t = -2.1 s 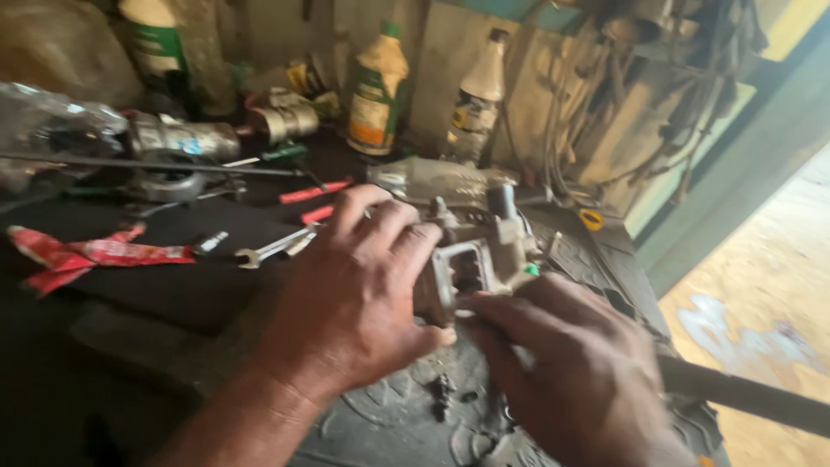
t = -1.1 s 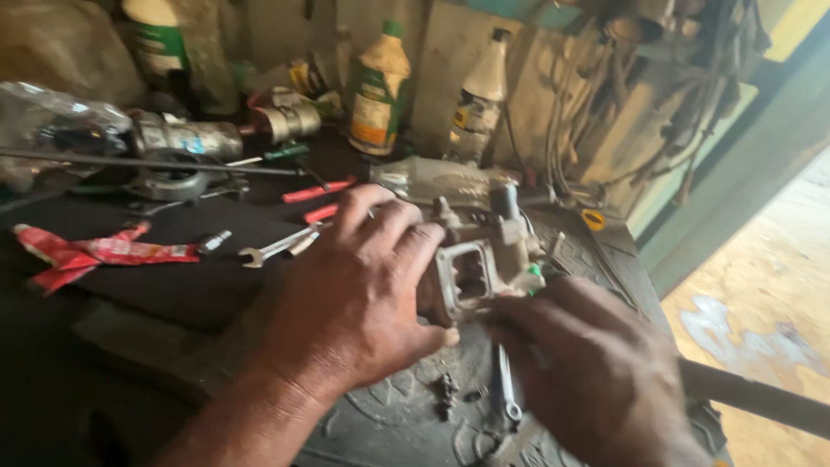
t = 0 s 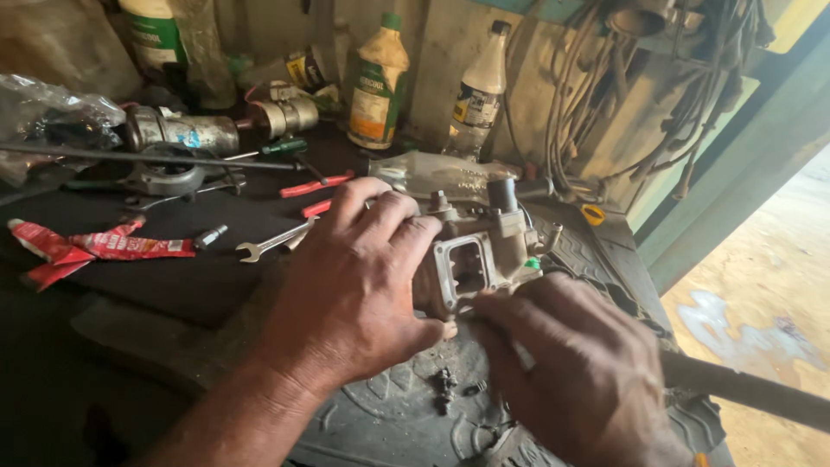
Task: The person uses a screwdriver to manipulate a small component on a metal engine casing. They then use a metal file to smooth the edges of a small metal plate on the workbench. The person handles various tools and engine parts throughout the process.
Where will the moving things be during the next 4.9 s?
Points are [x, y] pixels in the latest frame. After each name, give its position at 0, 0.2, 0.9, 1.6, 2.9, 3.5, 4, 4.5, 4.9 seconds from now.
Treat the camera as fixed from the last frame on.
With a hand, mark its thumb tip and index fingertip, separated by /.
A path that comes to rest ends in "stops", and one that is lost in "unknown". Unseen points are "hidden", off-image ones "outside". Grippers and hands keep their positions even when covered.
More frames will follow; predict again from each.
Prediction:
long flat metal file: [694, 375] [695, 383] [700, 374] [719, 403] [740, 423] [739, 422] [725, 419] [460, 320] [462, 289]
right hand: [489, 331]/[491, 305] [484, 333]/[486, 311] [494, 324]/[502, 305] [488, 341]/[498, 301] [525, 335]/[517, 296] [521, 330]/[512, 298] [512, 336]/[509, 300] [490, 358]/[482, 315] [482, 341]/[477, 293]

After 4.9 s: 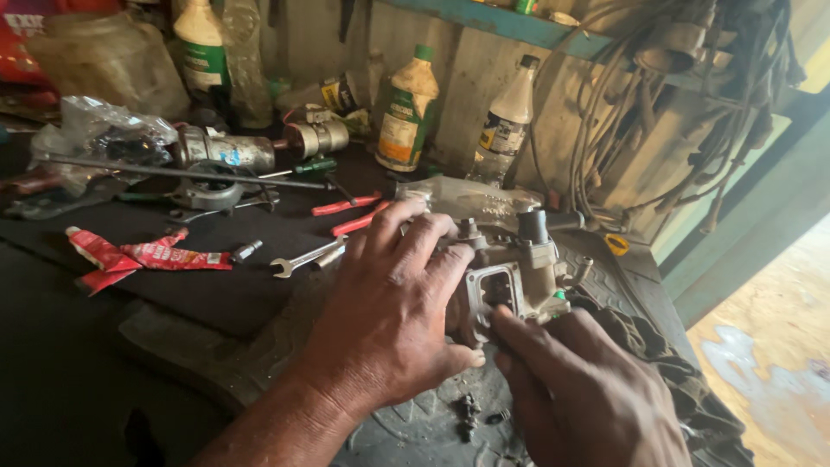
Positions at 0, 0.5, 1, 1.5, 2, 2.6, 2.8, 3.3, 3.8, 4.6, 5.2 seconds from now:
long flat metal file: [486, 314] [484, 299] [517, 275] [524, 298] [523, 297] [520, 283] [501, 279] [481, 291] [484, 278] [487, 278] [504, 326]
right hand: [505, 366]/[501, 318] [491, 342]/[491, 299] [533, 324]/[533, 283] [543, 345]/[542, 308] [528, 321]/[529, 280] [536, 323]/[528, 283] [527, 318]/[520, 279] [512, 331]/[503, 290] [513, 318]/[509, 281] [509, 320]/[506, 275] [525, 371]/[514, 331]

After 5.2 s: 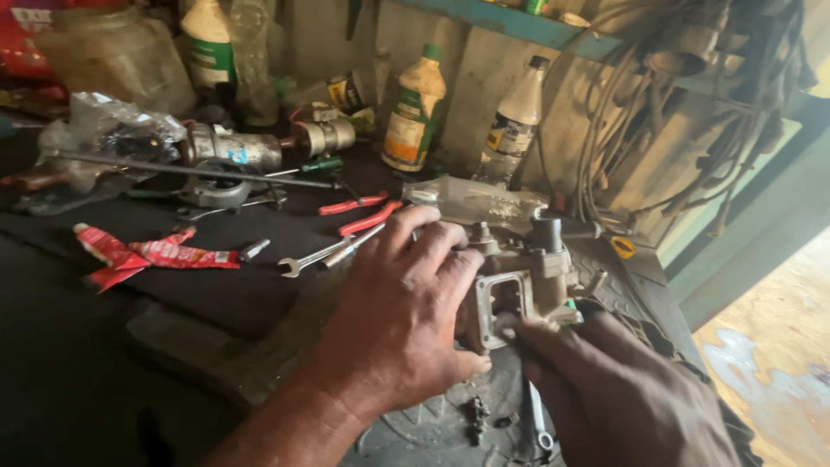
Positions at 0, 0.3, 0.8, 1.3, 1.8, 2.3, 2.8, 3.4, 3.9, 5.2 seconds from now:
metal engine casing: [495, 291] [496, 291] [493, 290] [487, 292] [490, 289] [494, 290] [493, 287] [489, 291] [485, 294] [466, 279]
long flat metal file: [508, 328] [504, 349] [520, 341] [526, 331] [520, 326] [494, 321] [487, 318] [530, 298] [519, 295] [572, 317]
left hand: [475, 359]/[476, 254] [478, 361]/[476, 255] [470, 358]/[474, 257] [469, 358]/[467, 255] [467, 357]/[471, 255] [474, 365]/[475, 256] [480, 364]/[477, 250] [469, 365]/[466, 260] [474, 364]/[473, 249] [460, 354]/[443, 187]
right hand: [529, 374]/[518, 333] [531, 393]/[517, 348] [544, 380]/[523, 340] [541, 367]/[528, 333] [539, 366]/[528, 329] [518, 369]/[509, 326] [506, 360]/[501, 314] [542, 350]/[543, 313] [522, 332]/[527, 289] [535, 323]/[561, 291]

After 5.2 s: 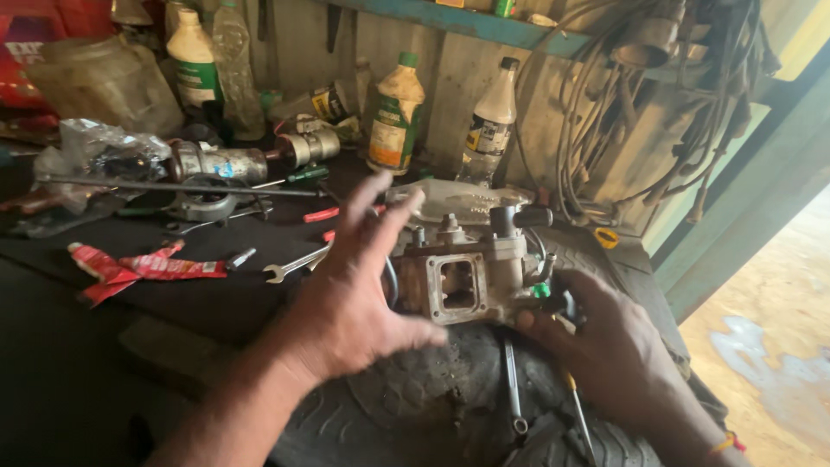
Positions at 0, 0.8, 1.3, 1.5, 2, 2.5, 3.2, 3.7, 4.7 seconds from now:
metal engine casing: [456, 275] [402, 344] [335, 324] [301, 325] [316, 320] [350, 352] [368, 342] [362, 336] [366, 341]
long flat metal file: [555, 305] [505, 282] hidden hidden hidden hidden [452, 332] [428, 352] [422, 360]
left hand: [442, 344]/[415, 186] [354, 351]/[281, 269] [245, 302]/[215, 263] [208, 320]/[185, 273] [197, 357]/[193, 279] [340, 178]/[412, 212] [406, 247]/[429, 250] [400, 242]/[424, 241] [396, 243]/[424, 240]
right hand: [519, 312]/[545, 281] [470, 305]/[472, 257] [477, 260]/[461, 229] [490, 337]/[475, 270] [505, 396]/[476, 345] [563, 415]/[543, 373] [483, 357]/[476, 317] [467, 357]/[449, 314] [468, 359]/[443, 333]

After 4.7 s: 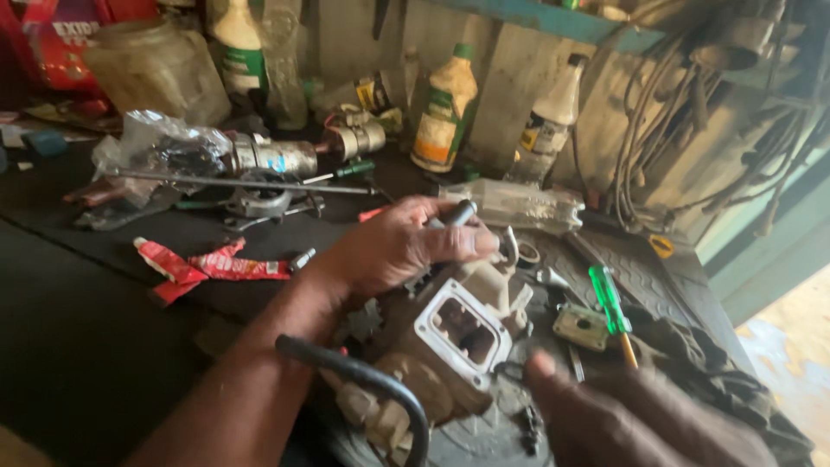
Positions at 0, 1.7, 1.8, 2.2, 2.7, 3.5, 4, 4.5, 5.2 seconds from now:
metal engine casing: [431, 341] [387, 311] stops
long flat metal file: [514, 370] [683, 316] [685, 357] outside outside outside outside outside outside
small metal cover plate with spout: [581, 326] [644, 347] [647, 405] outside outside outside outside outside outside
right hand: [563, 371]/[544, 342] [661, 332]/[674, 331] [693, 390]/[713, 406] outside outside outside outside outside outside

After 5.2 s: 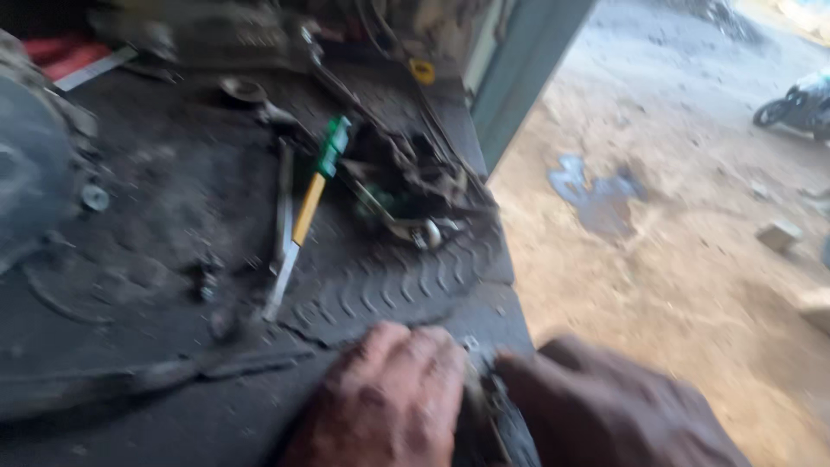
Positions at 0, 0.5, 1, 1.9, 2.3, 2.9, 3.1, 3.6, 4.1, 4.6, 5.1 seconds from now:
long flat metal file: [490, 370] [508, 408] [712, 433] [709, 459] [507, 395] [506, 396] [734, 458] [521, 420] [604, 431] [569, 407] [514, 410]
left hand: [450, 396]/[447, 352] [450, 394]/[451, 340] [450, 407]/[453, 340] [451, 407]/[456, 340] [465, 417]/[461, 341] [460, 416]/[460, 334] [473, 466]/[463, 346] [466, 438]/[463, 335] outside/[459, 340] [467, 415]/[463, 343] [435, 392]/[461, 320]
right hand: [547, 429]/[512, 382] [536, 411]/[525, 385] [514, 357]/[506, 332] [507, 368]/[504, 342] [530, 410]/[517, 375] [524, 415]/[515, 375] [532, 388]/[527, 363] [550, 408]/[543, 356] [580, 428]/[565, 386] [575, 422]/[560, 376] outside/[533, 420]

